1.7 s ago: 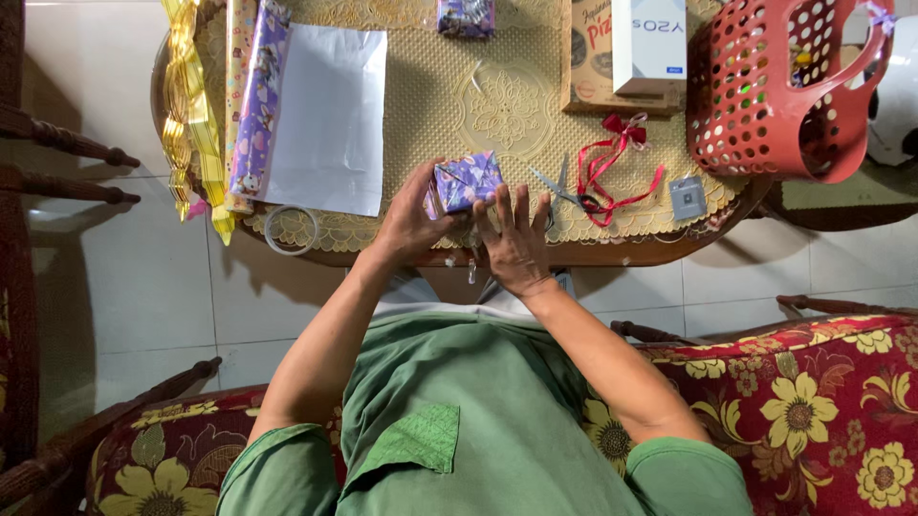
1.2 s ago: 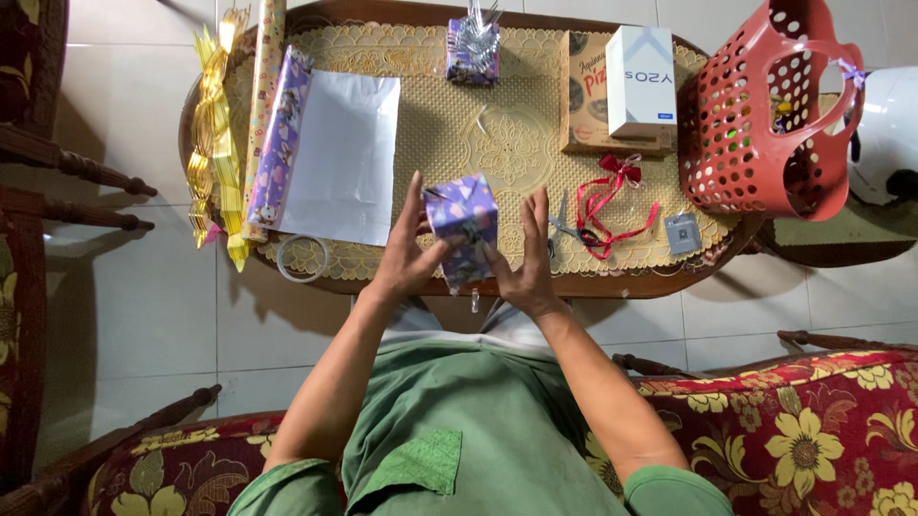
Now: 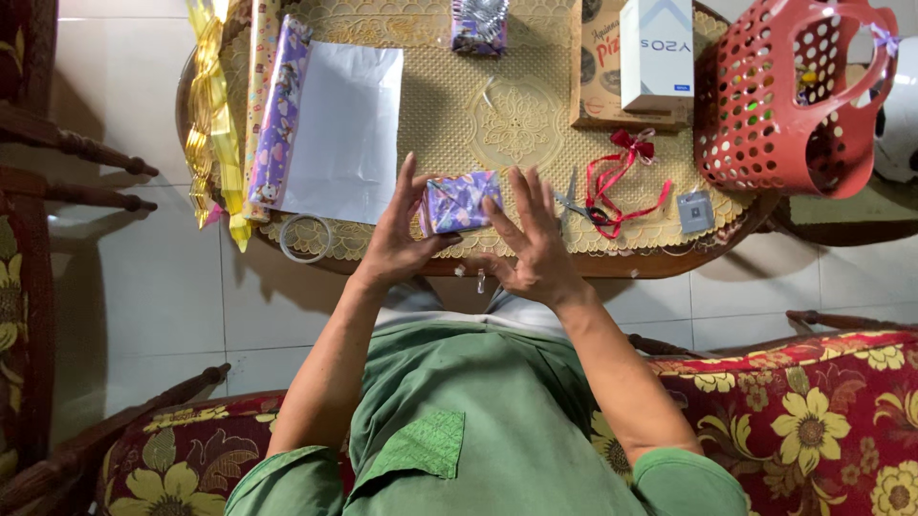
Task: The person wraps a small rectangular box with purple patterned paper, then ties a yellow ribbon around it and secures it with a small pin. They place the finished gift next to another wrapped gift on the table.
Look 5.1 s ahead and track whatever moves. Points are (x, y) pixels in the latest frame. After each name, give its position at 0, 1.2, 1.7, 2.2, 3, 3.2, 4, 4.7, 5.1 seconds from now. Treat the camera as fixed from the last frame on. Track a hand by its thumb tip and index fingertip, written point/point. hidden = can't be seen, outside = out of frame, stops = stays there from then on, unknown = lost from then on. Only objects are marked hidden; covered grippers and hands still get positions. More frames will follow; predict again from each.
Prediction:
long purple wrapped gift box: (462, 204) (462, 195) (476, 186) (485, 194) (480, 215) (476, 233) (460, 193) (474, 195) (461, 177)
left hand: (460, 245)/(409, 154) (419, 189)/(442, 210) (432, 204)/(475, 211) (420, 211)/(426, 189) (452, 266)/(432, 181) (456, 268)/(462, 218) (431, 182)/(456, 199) (459, 233)/(454, 180) (438, 199)/(440, 178)
right hand: (475, 263)/(489, 202) (469, 263)/(500, 170) (457, 231)/(521, 147) (465, 235)/(523, 152) (485, 260)/(495, 167) (495, 257)/(488, 179) (499, 192)/(484, 175) (488, 237)/(487, 192) (477, 192)/(471, 178)

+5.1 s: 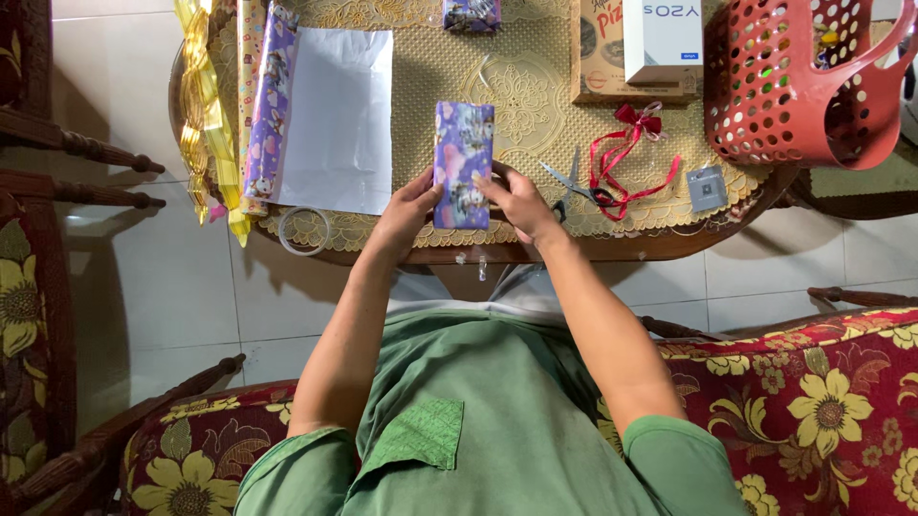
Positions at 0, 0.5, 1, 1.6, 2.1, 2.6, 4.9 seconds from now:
left hand: (439, 187)/(441, 166) (435, 178)/(429, 164) (423, 208)/(413, 189) (458, 303)/(453, 302) (396, 246)/(397, 243) (173, 177)/(140, 160) unknown
right hand: (479, 180)/(473, 165) (488, 168)/(480, 161) (513, 189)/(517, 168) (486, 291)/(483, 281) (472, 279)/(467, 268) stops

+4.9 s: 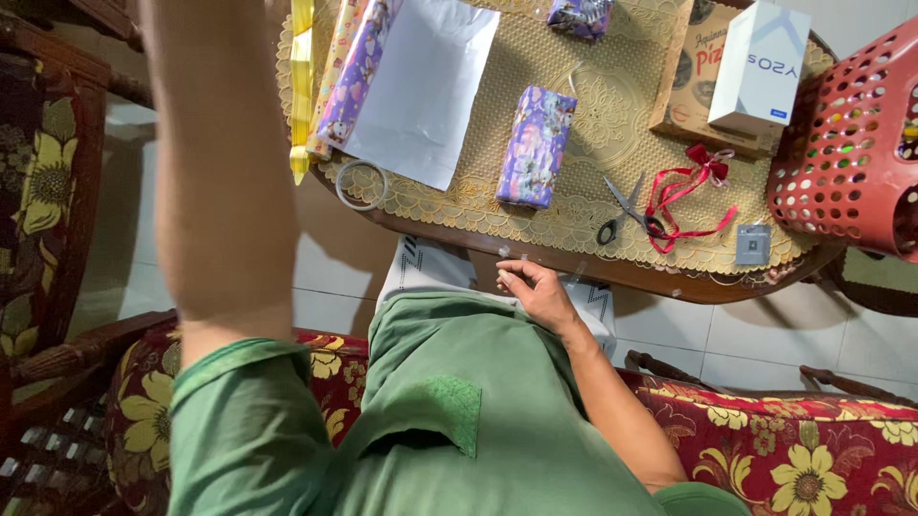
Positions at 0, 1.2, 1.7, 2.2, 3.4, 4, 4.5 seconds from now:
gold striped pull-bow ribbon: hidden (433, 96) (483, 127) stops
yellow pull-bow ribbon: (301, 83) (301, 83) (301, 83) (297, 91) (515, 151) (522, 151) (556, 158)
right hand: (505, 279)/(499, 269) (489, 281)/(484, 274) (492, 276)/(486, 270) (483, 273)/(478, 265) (538, 228)/(521, 231) (534, 234)/(515, 237) (566, 234)/(543, 232)

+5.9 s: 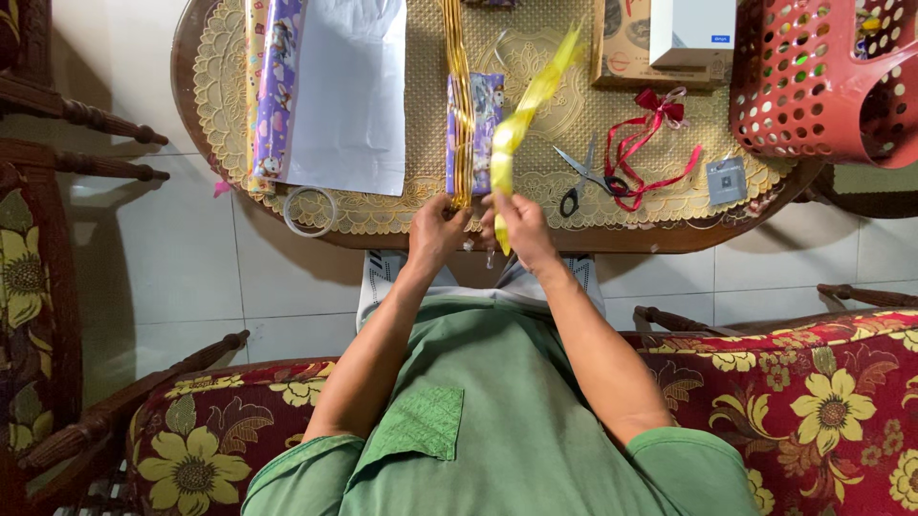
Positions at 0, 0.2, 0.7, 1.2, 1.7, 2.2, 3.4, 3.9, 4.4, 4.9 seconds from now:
gold striped pull-bow ribbon: (462, 97) (455, 93) (455, 102) (456, 97) (446, 100) (471, 119) (422, 96) (453, 104) (480, 127) (477, 126)
yellow pull-bow ribbon: (516, 122) (542, 101) (388, 70) (363, 99) (383, 96) stops
left hand: (468, 209)/(457, 210) (467, 213)/(457, 214) (451, 218)/(449, 208) (446, 218)/(448, 203) (462, 221)/(459, 221) (471, 233)/(467, 225) (437, 65)/(453, 63) (473, 117)/(481, 120) (478, 139)/(487, 125) (482, 152)/(486, 140)
right hand: (498, 194)/(484, 200) (509, 151)/(491, 140) (359, 168)/(362, 163) (367, 191)/(364, 169) (476, 190)/(470, 183) (477, 213)/(469, 219) (442, 267)/(439, 247) (540, 122)/(525, 103) (528, 158)/(504, 142) (506, 158)/(507, 131)

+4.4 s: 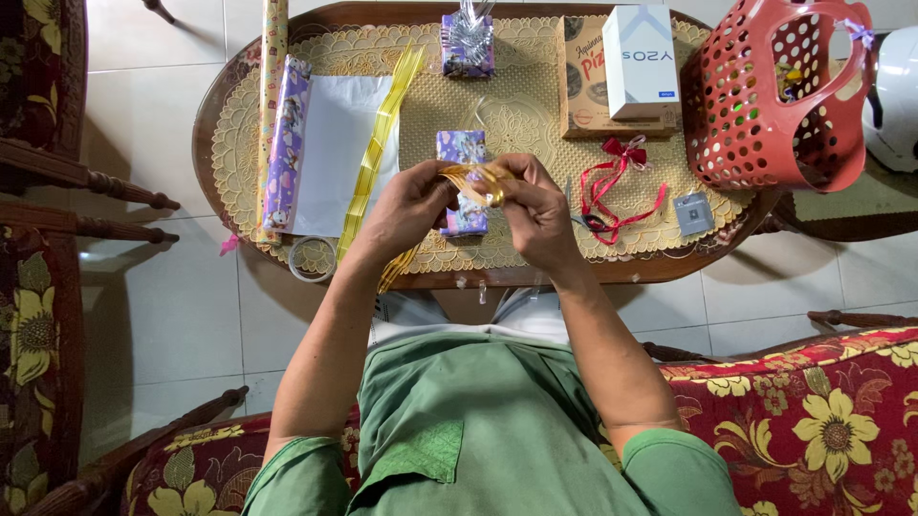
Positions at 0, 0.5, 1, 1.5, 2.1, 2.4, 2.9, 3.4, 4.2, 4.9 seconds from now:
gold striped pull-bow ribbon: (462, 178) (459, 176) (481, 189) (480, 191) (493, 212) (459, 158) (426, 176) (417, 204) (502, 69) (457, 176)
left hand: (456, 185)/(464, 174) (461, 196)/(465, 187) (470, 213)/(475, 207) (477, 214)/(469, 232) (475, 238)/(478, 235) (440, 166)/(454, 142) (427, 249)/(457, 256) (432, 252)/(446, 256) (462, 39)/(470, 53) (440, 228)/(449, 240)
right hand: (499, 197)/(476, 185) (480, 198)/(480, 177) (480, 192)/(478, 172) (484, 185)/(482, 194) (543, 138)/(537, 151) (511, 186)/(508, 187) (472, 256)/(465, 253) (469, 292)/(464, 288) (470, 126)/(464, 118) (474, 277)/(471, 271)

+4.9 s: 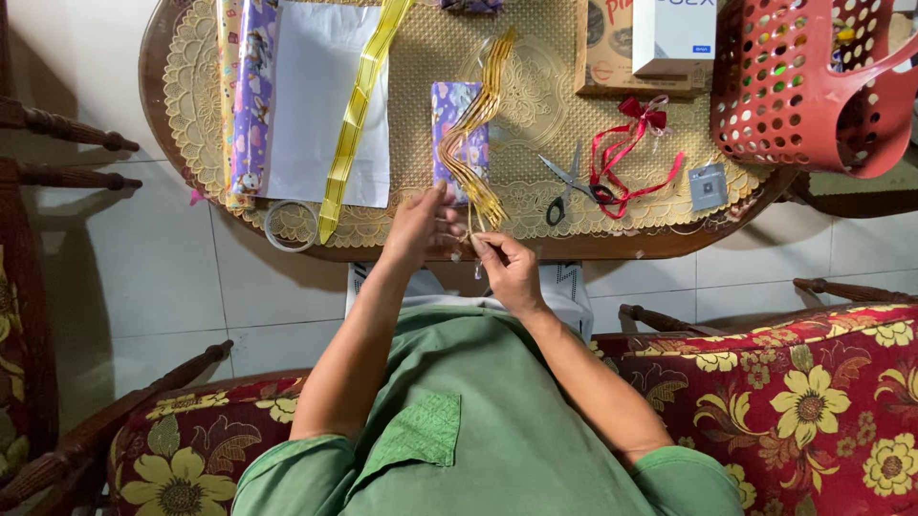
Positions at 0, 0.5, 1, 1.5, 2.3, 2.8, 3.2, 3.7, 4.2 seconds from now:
gold striped pull-bow ribbon: (466, 129) (465, 138) (469, 139) (477, 139) (478, 143) (472, 148) (467, 159) (469, 169) (464, 174)
left hand: (443, 188)/(452, 201) (462, 219)/(472, 225) (470, 222)/(470, 228) (469, 215)/(477, 226) (472, 225)/(481, 231) (473, 217)/(480, 224) (464, 206)/(474, 212) (453, 198)/(465, 208) (450, 193)/(462, 198)
right hand: (478, 245)/(475, 238) (478, 252)/(473, 245) (476, 259)/(472, 253) (481, 261)/(477, 253) (478, 270)/(476, 261) (476, 275)/(474, 270) (477, 286)/(472, 280) (478, 289)/(473, 283) (472, 292)/(467, 285)

